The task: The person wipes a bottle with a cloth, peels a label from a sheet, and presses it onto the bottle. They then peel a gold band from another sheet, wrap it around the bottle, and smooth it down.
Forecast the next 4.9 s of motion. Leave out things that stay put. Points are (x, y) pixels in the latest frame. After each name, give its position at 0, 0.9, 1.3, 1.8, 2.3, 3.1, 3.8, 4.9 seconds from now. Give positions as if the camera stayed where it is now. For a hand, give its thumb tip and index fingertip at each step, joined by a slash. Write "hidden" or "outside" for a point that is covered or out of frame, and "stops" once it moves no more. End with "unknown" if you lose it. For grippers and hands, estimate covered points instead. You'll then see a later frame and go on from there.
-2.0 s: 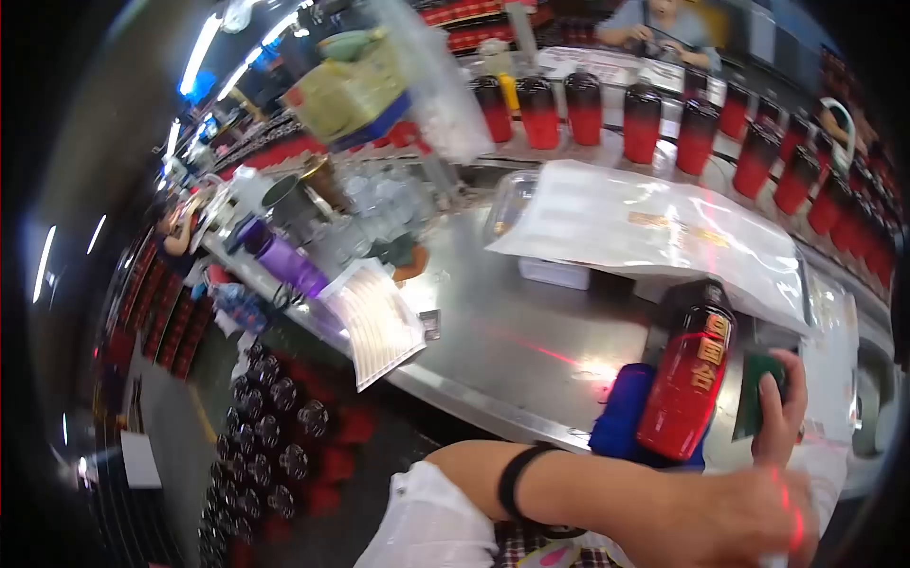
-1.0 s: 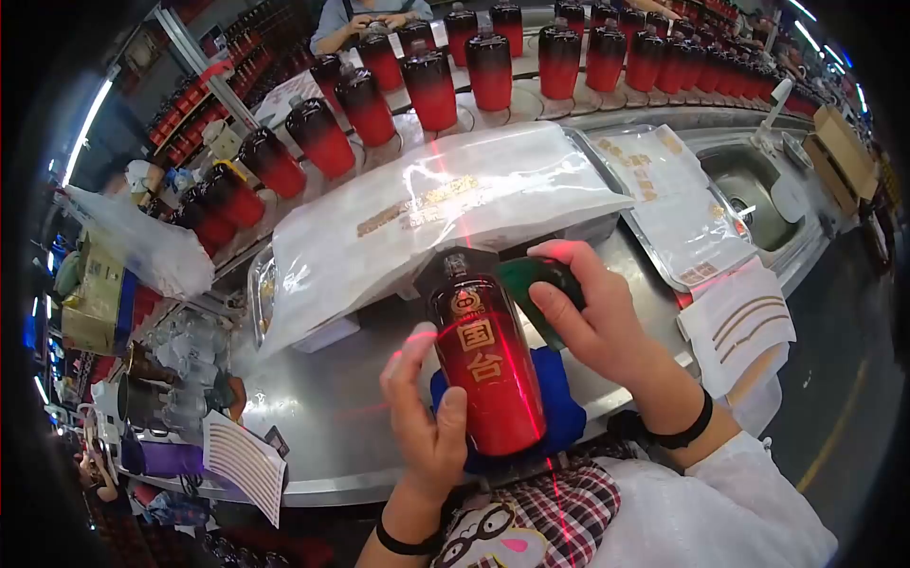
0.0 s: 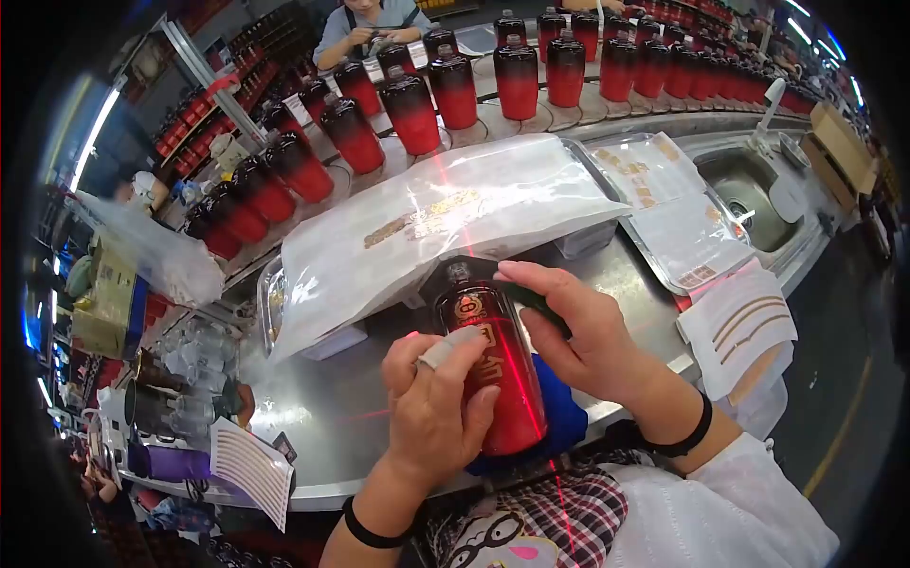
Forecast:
dark green scraper: (537, 305) (529, 317) (480, 309) (521, 369) (541, 364) (523, 363) (497, 381) (517, 325)
left hand: (490, 387)/(480, 341) (456, 376)/(453, 331) (452, 396)/(435, 356) (490, 422)/(454, 375) (512, 442)/(481, 376) (481, 407)/(460, 362) (468, 413)/(455, 367) (455, 318)/(449, 268)
right hand: (523, 325)/(511, 268) (527, 305)/(524, 289) (498, 331)/(484, 322) (519, 373)/(517, 348) (538, 346)/(533, 341) (524, 346)/(524, 336) (527, 395)/(519, 382) (518, 348)/(516, 332)

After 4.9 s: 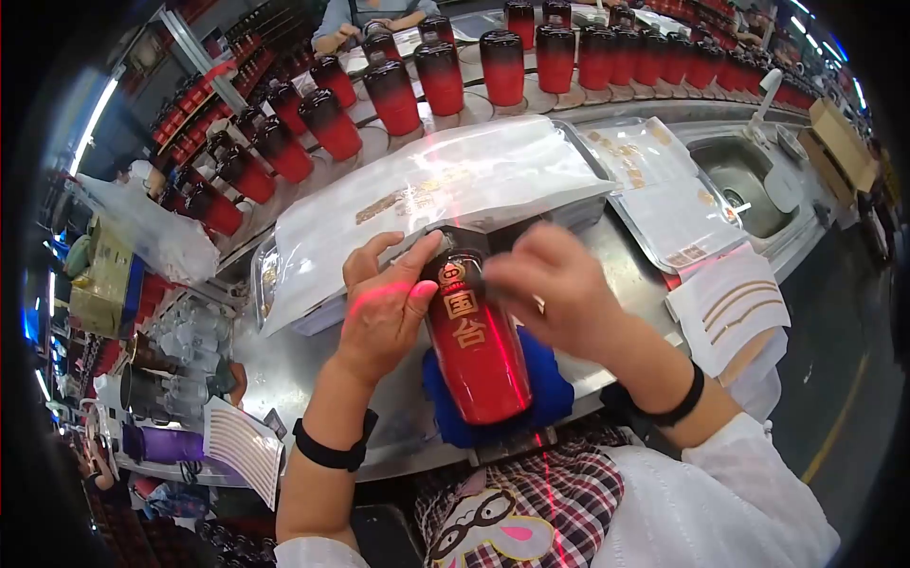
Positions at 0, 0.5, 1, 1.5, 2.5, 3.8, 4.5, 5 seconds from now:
dark green scraper: (498, 288) (538, 379) (550, 353) (553, 357) hidden hidden hidden hidden
clear label with gold text: hidden hidden hidden hidden hidden (405, 208) (436, 203) (433, 208)
left hand: (439, 284)/(434, 236) (431, 334)/(400, 287) (484, 393)/(449, 336) (470, 403)/(434, 350) (426, 386)/(415, 334) (386, 339)/(374, 288) stops
right hand: (500, 312)/(497, 294) (531, 393)/(526, 368) (552, 335)/(549, 329) (557, 340)/(555, 338) (532, 162)/(496, 165) (444, 227)/(421, 226) (481, 197)/(460, 202) (467, 199)/(447, 202)

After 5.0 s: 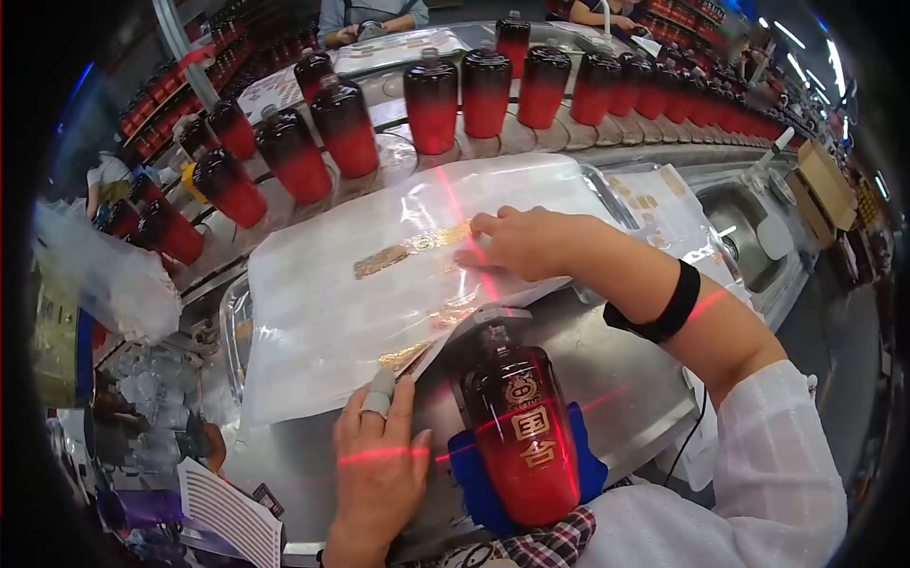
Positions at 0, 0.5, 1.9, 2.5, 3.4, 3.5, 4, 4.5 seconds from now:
clear label with gold text: (458, 264) (537, 230) (568, 206) (552, 414) (565, 491) (564, 501) (537, 489) (551, 499)
left hand: (424, 438)/(405, 379) (421, 440)/(402, 382) (429, 437)/(412, 390) (561, 439)/(558, 429) (540, 500)/(538, 496) (536, 507)/(532, 504) (503, 494)/(503, 494) (525, 512)/(519, 509)
right hand: (503, 258)/(473, 256) (590, 242)/(548, 229) (594, 198)/(588, 191) (586, 448)/(576, 418) (597, 484)/(597, 472) (596, 495)/(599, 482) unknown

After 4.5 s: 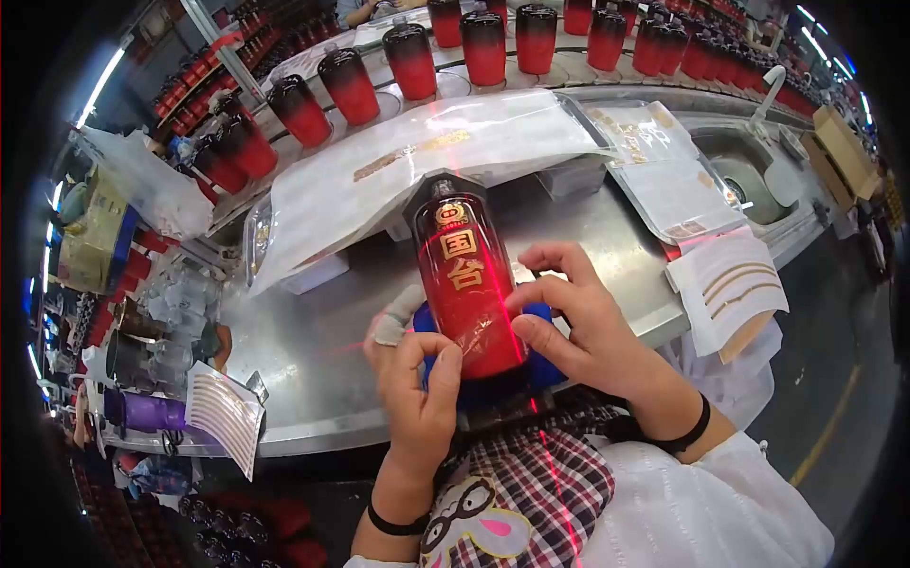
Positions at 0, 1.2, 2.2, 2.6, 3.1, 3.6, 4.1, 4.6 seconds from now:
left hand: (457, 351)/(454, 350) (458, 340)/(448, 348) (445, 337)/(436, 323) (464, 340)/(429, 307) (465, 343)/(428, 305) (450, 341)/(426, 303) (460, 342)/(428, 300) (465, 342)/(427, 298)
right hand: (516, 333)/(520, 311) (500, 337)/(525, 313) (503, 344)/(526, 305) (500, 348)/(527, 304) (506, 345)/(528, 303) (505, 339)/(526, 303) (505, 348)/(527, 302) (541, 319)/(546, 293)

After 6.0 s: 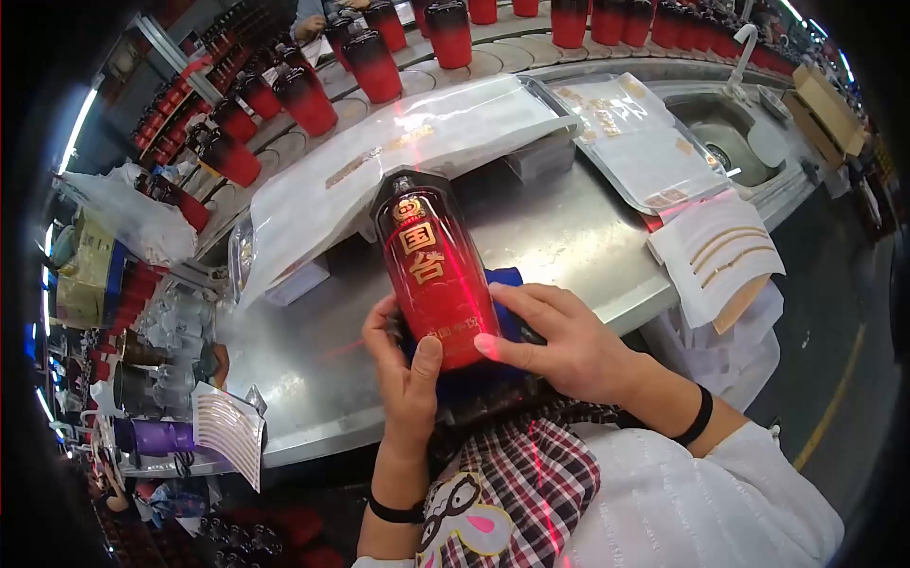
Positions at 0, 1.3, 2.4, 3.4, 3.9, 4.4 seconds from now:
dark green scraper: (526, 329) (506, 329) (506, 328) (508, 328) (508, 328) (530, 309)
clear label with gold text: (455, 337) (450, 338) (450, 338) (448, 339) (445, 339) (497, 350)
left hand: (430, 336)/(396, 295) (425, 382)/(394, 341) (431, 357)/(399, 293) (431, 354)/(429, 351) (435, 354)/(410, 339) (486, 368)/(473, 363)
right hand: (528, 352)/(484, 335) (496, 321)/(498, 307) (497, 316)/(498, 303) (498, 317)/(499, 305) (500, 317)/(501, 305) (532, 350)/(515, 323)

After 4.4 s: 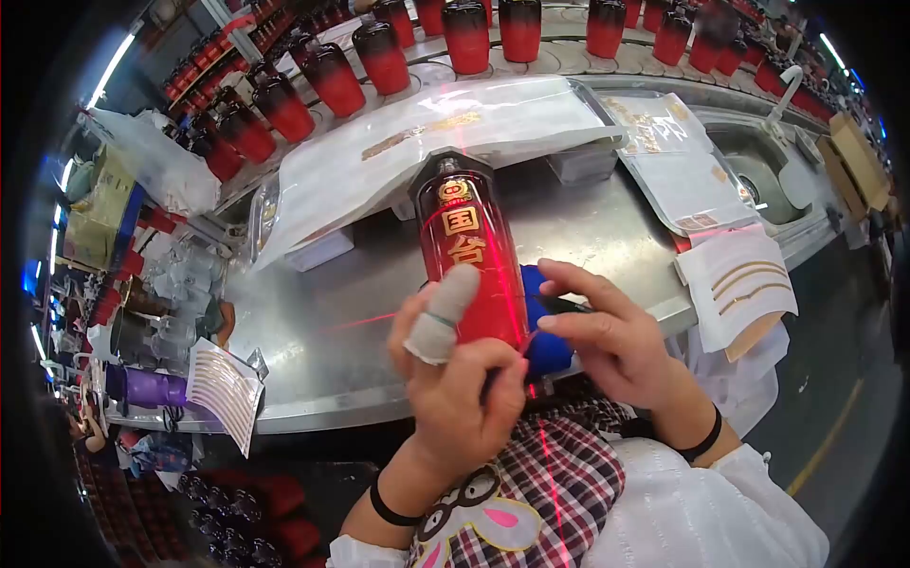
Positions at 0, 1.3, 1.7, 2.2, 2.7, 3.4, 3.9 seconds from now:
clear label with gold text: (528, 345) (794, 346) (807, 290) hidden hidden hidden hidden
clear label with gold text: hidden hidden hidden hidden hidden (425, 163) (411, 176)
left hand: (515, 362)/(503, 355) (449, 367)/(435, 328) (450, 338)/(413, 292) (426, 332)/(403, 285) (339, 252)/(334, 206) (346, 239)/(346, 219) (344, 243)/(347, 214)
right hand: (560, 350)/(551, 320) (800, 341)/(801, 341) (817, 283)/(819, 287) (774, 164)/(772, 160) (518, 159)/(494, 138) (486, 141)/(456, 149) (450, 172)/(426, 178)

